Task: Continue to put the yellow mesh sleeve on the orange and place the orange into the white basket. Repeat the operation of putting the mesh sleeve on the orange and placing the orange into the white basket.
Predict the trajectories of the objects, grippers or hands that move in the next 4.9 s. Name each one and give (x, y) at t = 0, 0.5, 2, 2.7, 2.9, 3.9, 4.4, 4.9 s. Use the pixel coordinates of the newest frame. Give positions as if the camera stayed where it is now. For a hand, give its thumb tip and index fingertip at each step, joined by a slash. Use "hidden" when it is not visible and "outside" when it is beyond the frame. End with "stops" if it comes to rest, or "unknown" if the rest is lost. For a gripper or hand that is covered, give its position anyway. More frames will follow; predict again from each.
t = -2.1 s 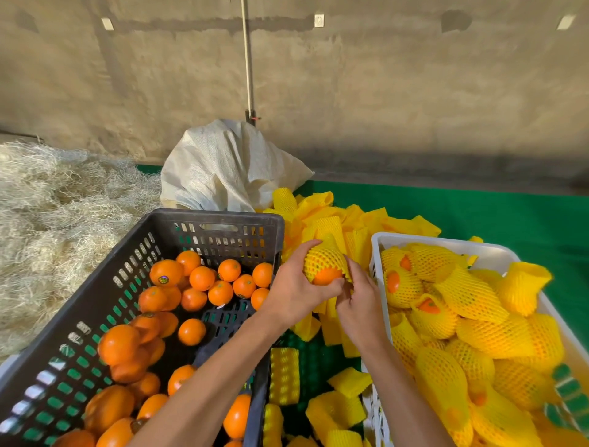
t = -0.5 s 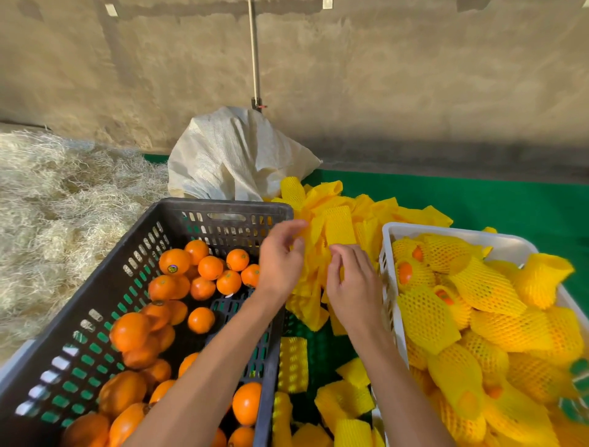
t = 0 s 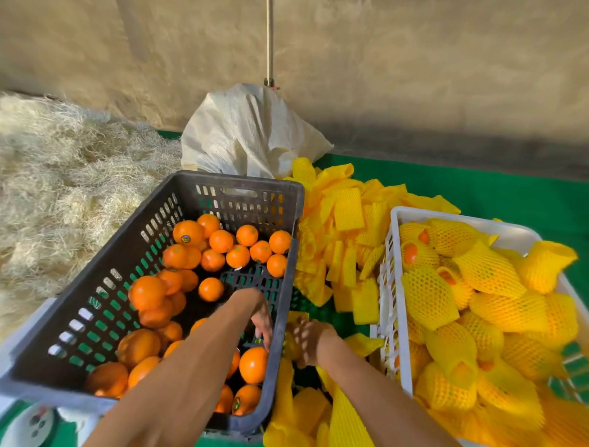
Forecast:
orange: (255, 365) (257, 311) (360, 238) (353, 238) (343, 231) (334, 224) hidden hidden
yellow mesh sleeve: (294, 334) (292, 333) hidden (381, 229) (362, 217) (344, 208) hidden hidden
left hand: (272, 333)/(260, 328) (268, 313)/(259, 295) (344, 228)/(354, 235) (361, 239)/(349, 245) (353, 233)/(336, 231) (346, 229)/(318, 218) (388, 272)/(393, 254) (333, 264)/(335, 263)
right hand: (293, 353)/(294, 319) (301, 321)/(311, 313) (348, 254)/(353, 250) (373, 233)/(371, 227) (361, 239)/(363, 229) (355, 246)/(357, 237) (387, 207)/(383, 214) (361, 262)/(363, 274)

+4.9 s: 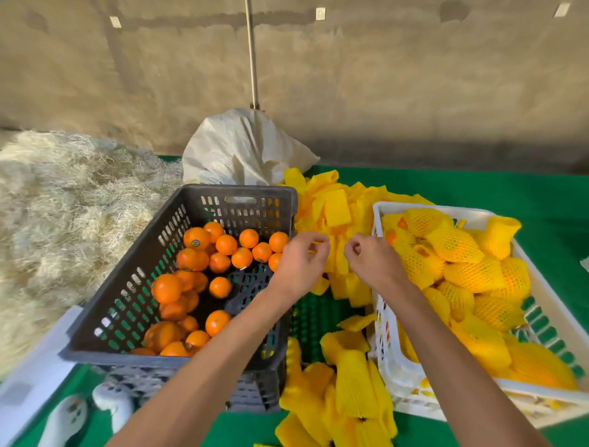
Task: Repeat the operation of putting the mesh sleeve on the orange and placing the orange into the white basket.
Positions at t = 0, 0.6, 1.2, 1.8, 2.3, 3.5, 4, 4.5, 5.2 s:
orange: hidden (233, 349) (267, 263) (302, 242) (318, 244) (323, 241) hidden hidden hidden
yellow mesh sleeve: hidden (327, 339) (327, 264) (323, 242) (334, 235) (325, 233) (366, 247) hidden hidden
orange: (218, 323) (218, 323) (218, 323) (218, 323) (218, 323) (218, 323) (218, 323) (218, 323) (244, 274)
yellow mesh sleeve: hidden hidden hidden hidden hidden (350, 371) (350, 371) (350, 371) (338, 361)
left hand: (326, 243)/(328, 243) (254, 350)/(243, 331) (261, 241)/(262, 253) (295, 228)/(314, 231) (308, 226)/(323, 230) (316, 243)/(311, 244) (370, 263)/(383, 255) (317, 237)/(321, 234) (221, 323)/(214, 305)
right hand: (348, 243)/(351, 253) (321, 338)/(333, 326) (327, 256)/(340, 253) (328, 244)/(326, 230) (332, 242)/(338, 231) (330, 244)/(333, 232) (381, 233)/(377, 226) (355, 268)/(348, 260) (342, 329)/(350, 335)

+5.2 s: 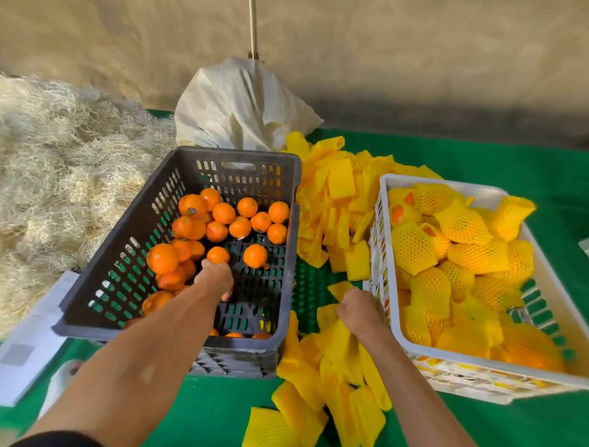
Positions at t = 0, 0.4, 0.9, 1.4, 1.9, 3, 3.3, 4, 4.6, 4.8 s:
orange: (246, 243) (262, 215) (297, 202) (309, 199) (313, 203) (328, 206) (330, 215) (310, 215) (325, 209) (345, 207)
yellow mesh sleeve: (339, 337) (326, 230) (335, 186) (326, 207) (334, 208) (344, 217) (344, 224) (320, 220) (333, 209) (348, 204)
left hand: (220, 292)/(213, 274) (265, 205)/(252, 216) (284, 196)/(315, 207) (296, 195)/(324, 204) (328, 210)/(320, 194) (335, 225)/(339, 207) (335, 235)/(349, 218) (311, 196)/(336, 206) (311, 190)/(340, 206) (326, 204)/(342, 200)
right hand: (342, 303)/(350, 311) (351, 219)/(353, 217) (364, 196)/(370, 180) (344, 222)/(341, 213) (334, 233)/(336, 230) (364, 230)/(351, 233) (379, 242)/(378, 249) (341, 220)/(345, 231) (362, 213)/(361, 216) (335, 224)/(366, 187)

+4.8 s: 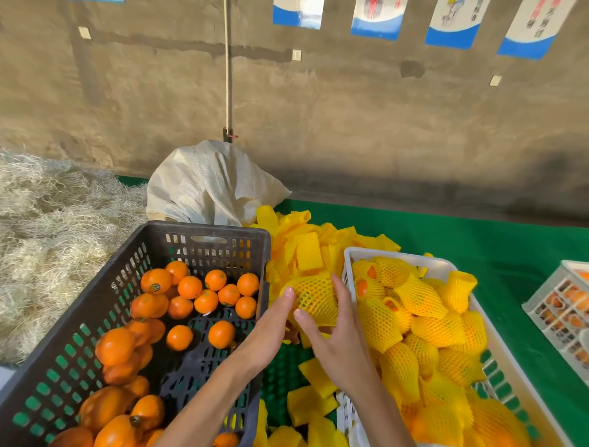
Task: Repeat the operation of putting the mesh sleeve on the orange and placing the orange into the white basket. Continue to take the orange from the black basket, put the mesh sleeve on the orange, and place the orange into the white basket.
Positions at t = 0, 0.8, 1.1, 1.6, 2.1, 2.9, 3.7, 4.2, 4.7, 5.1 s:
orange: (311, 299) (380, 310) (389, 308) hidden hidden hidden hidden hidden hidden hidden
yellow mesh sleeve: (314, 299) (380, 309) (389, 306) hidden hidden hidden hidden hidden hidden hidden
orange: (222, 335) (222, 335) (222, 335) (223, 334) (225, 324) (275, 285) (290, 301) (295, 303) (302, 312) (295, 315)
yellow mesh sleeve: (317, 376) (317, 376) (317, 376) (306, 369) (316, 365) (297, 276) (330, 305) (320, 307) (321, 303) (314, 313)
left hand: (295, 288)/(309, 281) (355, 300)/(369, 303) (356, 306)/(360, 307) (222, 338)/(220, 315) (229, 321)/(226, 310) (274, 281)/(290, 283) (285, 302)/(303, 293) (295, 298)/(300, 294) (321, 318)/(306, 306) (319, 325)/(297, 292)
right hand: (303, 311)/(330, 272) (364, 302)/(396, 294) (377, 298)/(390, 296) (311, 378)/(318, 363) (325, 384)/(321, 385) (285, 306)/(296, 290) (333, 304)/(337, 290) (320, 304)/(317, 293) (318, 325)/(322, 302) (308, 329)/(313, 315)

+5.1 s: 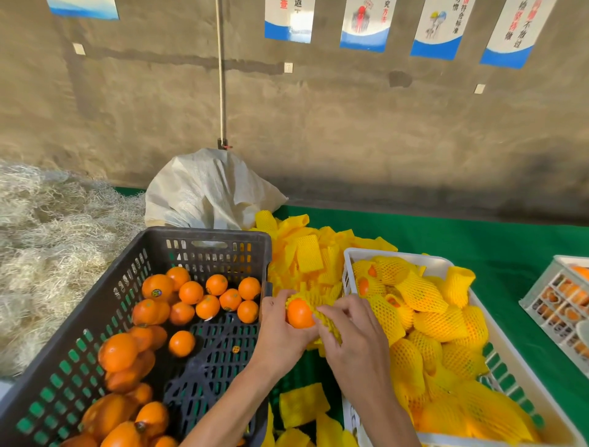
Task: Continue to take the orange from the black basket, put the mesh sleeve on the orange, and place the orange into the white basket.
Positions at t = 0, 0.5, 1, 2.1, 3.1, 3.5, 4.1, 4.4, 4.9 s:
yellow mesh sleeve: (318, 312) (311, 303) (304, 302) hidden hidden hidden hidden hidden hidden
orange: (181, 344) (181, 344) (181, 344) (181, 344) (224, 310) (273, 278) (295, 301) (301, 309) (294, 298)
yellow mesh sleeve: (304, 405) (304, 405) (304, 405) (304, 405) (291, 406) (314, 306) (315, 307) (308, 288) (301, 288)
left hand: (325, 320)/(301, 289) (329, 322)/(312, 289) (318, 310)/(295, 306) (257, 290)/(260, 287) (230, 320)/(215, 310) (292, 284)/(276, 269) (298, 294)/(302, 296) (314, 314)/(310, 320) (304, 296)/(287, 302)
right hand: (314, 324)/(319, 310) (326, 303)/(319, 290) (323, 316)/(320, 296) (314, 324)/(311, 309) (294, 417)/(300, 395) (312, 316)/(315, 312) (322, 293)/(319, 285) (318, 286)/(323, 287) (318, 301)/(325, 296)

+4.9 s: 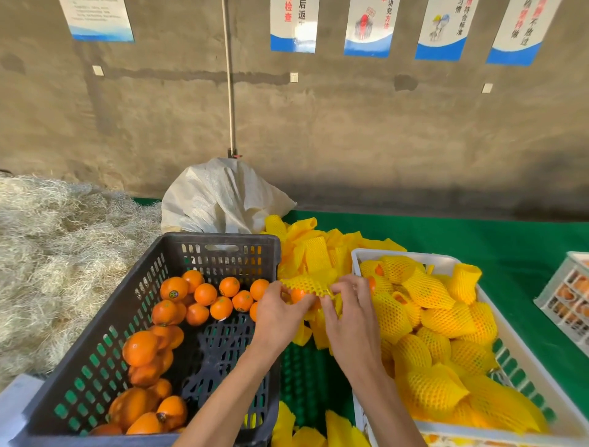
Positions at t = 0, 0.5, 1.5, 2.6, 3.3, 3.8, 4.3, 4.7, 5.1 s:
orange: (302, 294) (314, 291) hidden hidden (485, 363) stops
yellow mesh sleeve: (308, 286) (324, 287) hidden hidden (476, 357) stops
orange: (255, 312) (255, 312) (255, 312) (262, 310) (289, 264) (288, 278) (301, 286) (305, 288) (304, 296)
yellow mesh sleeve: hidden hidden hidden (313, 291) (312, 277) (323, 293) (327, 290) (324, 299) (323, 306)
left hand: (311, 293)/(295, 299) (325, 299)/(298, 293) (360, 307)/(370, 312) (257, 317)/(260, 294) (274, 250)/(301, 264) (279, 260)/(314, 285) (293, 268)/(309, 279) (297, 270)/(311, 275) (311, 279)/(321, 283)
right hand: (324, 296)/(331, 291) (336, 303)/(345, 281) (355, 282)/(352, 287) (308, 303)/(313, 297) (302, 272)/(312, 255) (319, 297)/(324, 276) (330, 277)/(331, 270) (324, 284)/(321, 286) (325, 286)/(327, 286)

